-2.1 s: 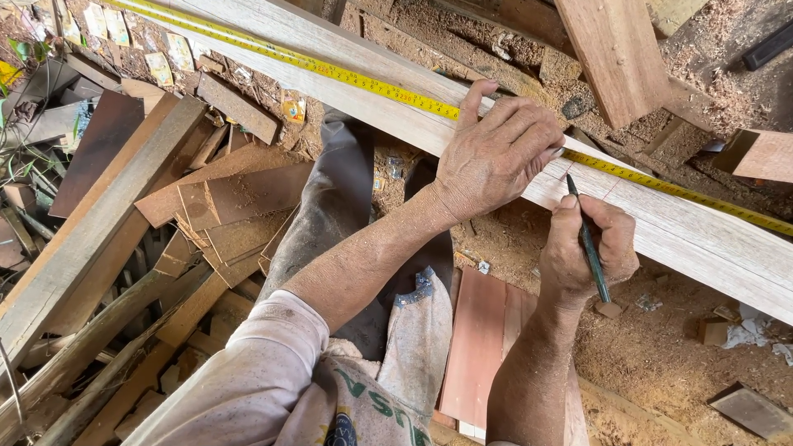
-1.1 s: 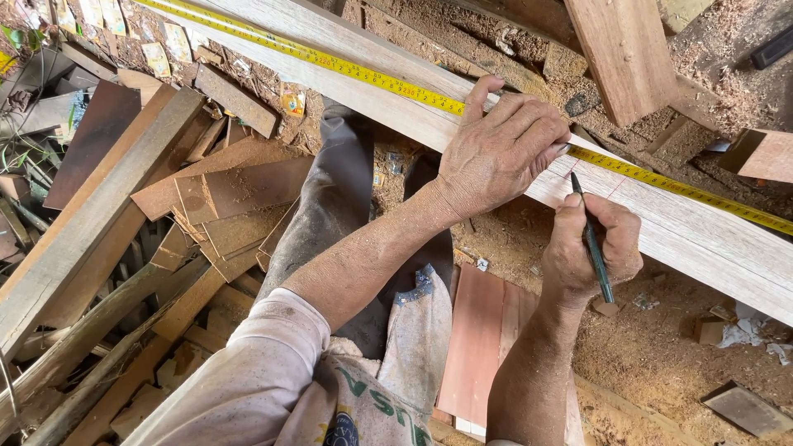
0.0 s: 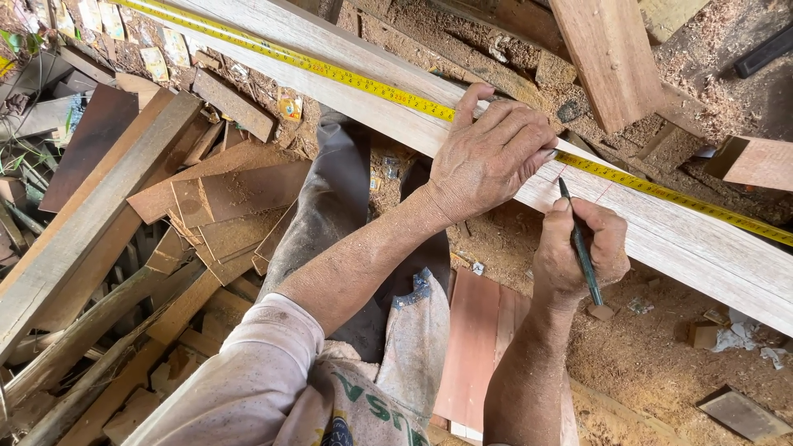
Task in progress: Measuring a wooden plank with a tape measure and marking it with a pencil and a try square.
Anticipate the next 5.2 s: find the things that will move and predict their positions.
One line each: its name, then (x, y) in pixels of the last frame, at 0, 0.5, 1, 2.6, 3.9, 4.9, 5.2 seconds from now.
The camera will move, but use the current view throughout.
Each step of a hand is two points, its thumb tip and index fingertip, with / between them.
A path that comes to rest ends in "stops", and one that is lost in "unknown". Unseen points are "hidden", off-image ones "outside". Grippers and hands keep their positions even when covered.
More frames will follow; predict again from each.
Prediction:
yellow tape measure: (411, 102) (424, 106) (437, 106) hidden hidden outside outside
dark green pen: (580, 243) (576, 243) hidden (583, 310) (530, 250) (590, 374) (519, 265)
dark metal try square: (765, 52) (765, 52) (765, 52) (674, 223) (570, 139) (534, 283) (534, 187)
right hand: (569, 205)/(574, 211) (566, 204)/(569, 210) outside (587, 275)/(580, 276) (527, 215)/(525, 217) (570, 343)/(624, 324) (510, 237)/(512, 225)

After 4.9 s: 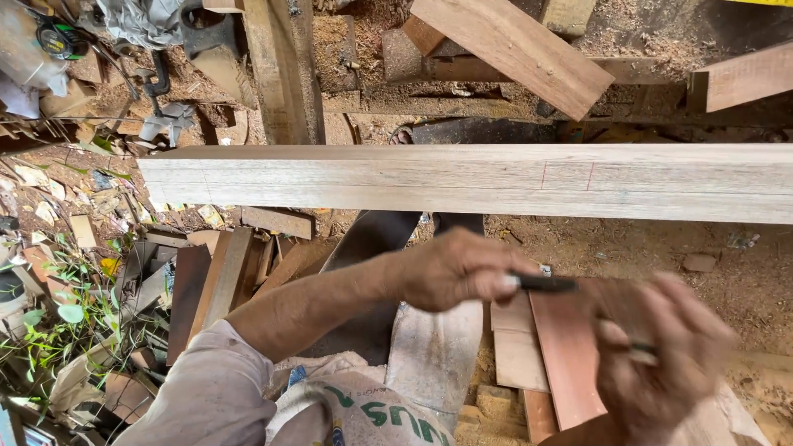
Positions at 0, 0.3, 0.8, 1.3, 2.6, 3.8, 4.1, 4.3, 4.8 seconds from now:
dark green pen: (634, 346) (548, 268) (556, 255) (562, 249) stops
dark metal try square: (551, 285) (527, 201) stops
left hand: (506, 281)/(540, 282) (505, 175)/(521, 139) (503, 218)/(545, 164) (510, 217)/(543, 166) (509, 218)/(544, 165) (513, 216)/(544, 164) (511, 218)/(541, 166) stops
right hand: (606, 324)/(644, 292) (529, 248)/(527, 236) (534, 233)/(539, 221) stops

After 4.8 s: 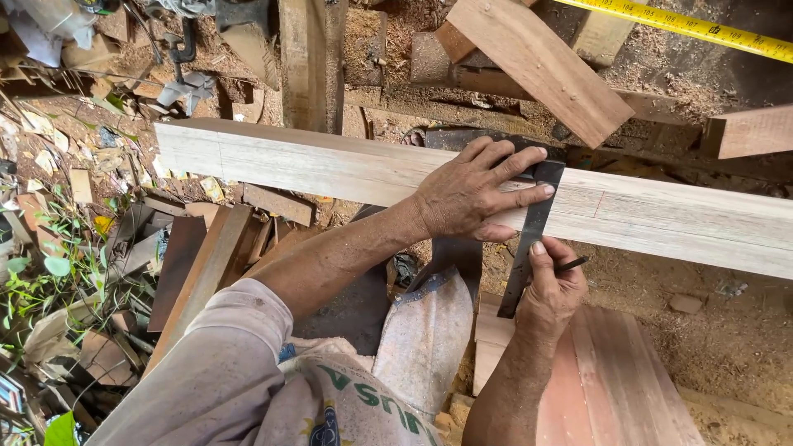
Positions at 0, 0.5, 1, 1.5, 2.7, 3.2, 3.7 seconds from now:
dark green pen: (564, 266) (594, 278) (587, 254) (586, 243) (596, 260) (595, 266) (586, 269)
right hand: (536, 244)/(543, 238) (583, 254)/(580, 247) (578, 233)/(591, 229) (580, 222)/(588, 216) (587, 230)/(586, 231) (586, 234)/(585, 235) (582, 245)/(577, 240)

